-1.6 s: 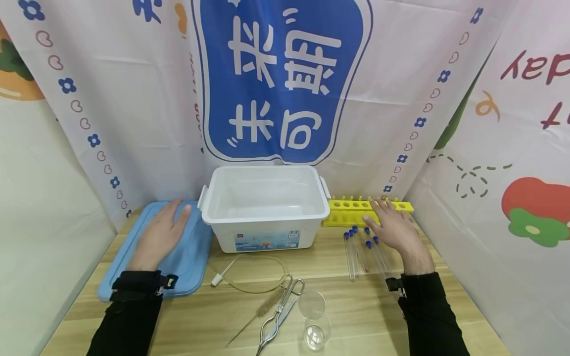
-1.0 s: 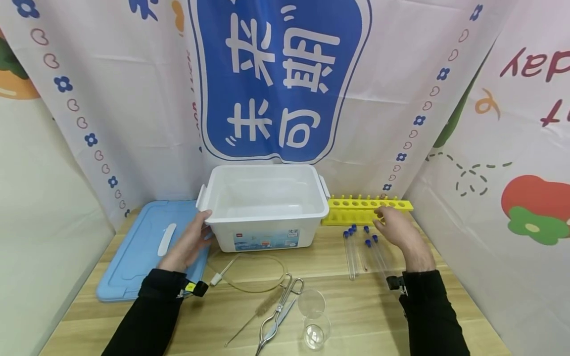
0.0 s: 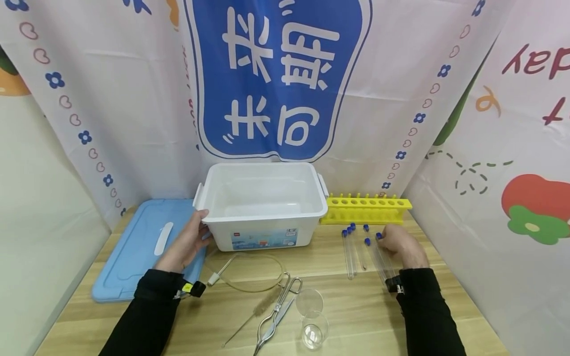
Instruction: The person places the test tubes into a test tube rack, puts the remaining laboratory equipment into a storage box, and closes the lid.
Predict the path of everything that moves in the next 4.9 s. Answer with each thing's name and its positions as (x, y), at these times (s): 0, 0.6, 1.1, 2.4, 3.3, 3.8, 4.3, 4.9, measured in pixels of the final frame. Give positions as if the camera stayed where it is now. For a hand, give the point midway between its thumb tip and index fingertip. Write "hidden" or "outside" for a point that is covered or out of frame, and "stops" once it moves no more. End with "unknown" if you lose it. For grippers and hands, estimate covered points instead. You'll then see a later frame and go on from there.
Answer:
clear test tube with blue cap: (387, 256) (400, 208) (412, 198) (409, 189) (404, 199) stops
right hand: (373, 245) (389, 201) (415, 186) (408, 177) (402, 186) (401, 189) (408, 180) (385, 193)

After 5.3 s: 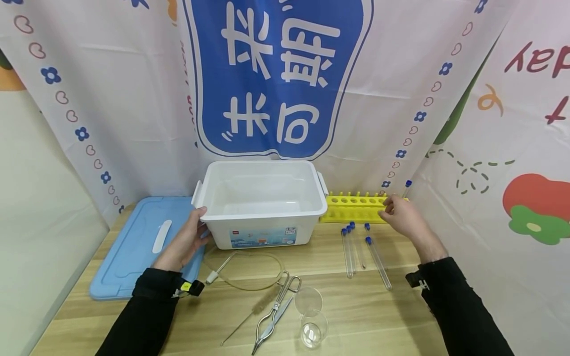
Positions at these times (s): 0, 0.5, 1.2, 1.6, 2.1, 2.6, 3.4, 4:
clear test tube with blue cap: (375, 247) (375, 247) (375, 247) (382, 247) (387, 242) (389, 232) (392, 201) (398, 191)
right hand: (373, 209) (368, 220) (363, 228) (366, 231) (369, 225) (373, 209) (385, 181) (396, 172)

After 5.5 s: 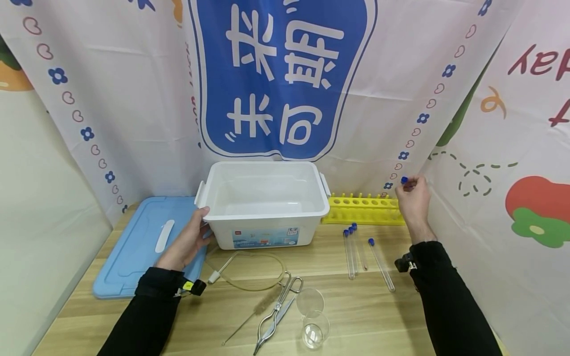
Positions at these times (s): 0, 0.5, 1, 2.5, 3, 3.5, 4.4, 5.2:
clear test tube with blue cap: (382, 265) (382, 265) (382, 265) (382, 265) (382, 265) (381, 264) (386, 251) (386, 223)
right hand: (395, 183) (393, 188) (395, 183) (361, 224) (360, 233) (360, 242) (366, 228) (373, 198)

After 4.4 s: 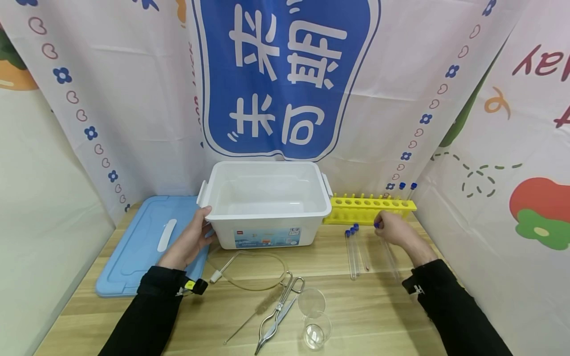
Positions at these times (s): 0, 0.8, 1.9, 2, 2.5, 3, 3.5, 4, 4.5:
clear test tube with blue cap: (388, 252) (388, 224) (392, 194) (393, 192) (395, 186) (392, 189) (390, 196) (388, 201) (386, 200)
right hand: (368, 229) (375, 198) (391, 171) (392, 170) (394, 168) (392, 171) (388, 179) stops

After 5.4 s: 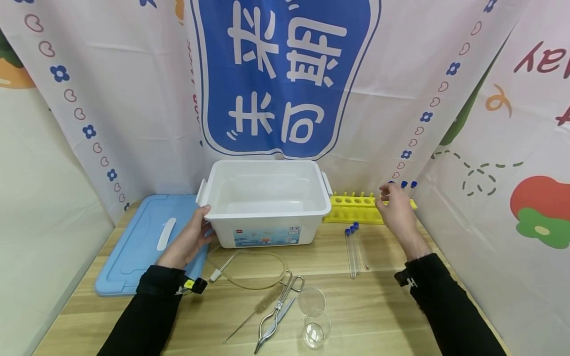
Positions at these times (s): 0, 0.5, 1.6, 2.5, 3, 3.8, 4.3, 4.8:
clear test tube with blue cap: (362, 247) (362, 247) (362, 247) (366, 243) (369, 234) (378, 213) (384, 202) (385, 191)
right hand: (371, 195) (357, 207) (349, 226) (350, 225) (354, 217) (365, 194) (375, 184) (380, 175)

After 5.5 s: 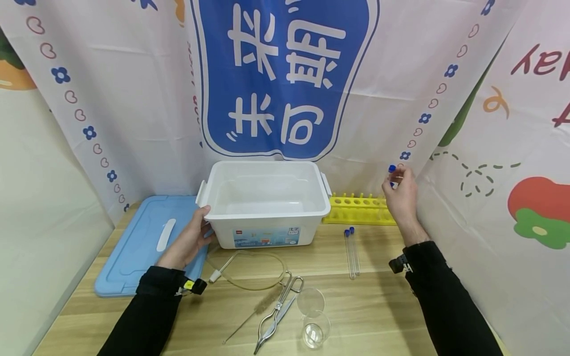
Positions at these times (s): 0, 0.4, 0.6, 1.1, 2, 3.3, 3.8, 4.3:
clear test tube with blue cap: (384, 187) (381, 191) (380, 193) (379, 197) stops
right hand: (382, 175) (380, 180) (379, 182) (378, 187) (379, 187) (354, 207) (346, 223) (345, 229)

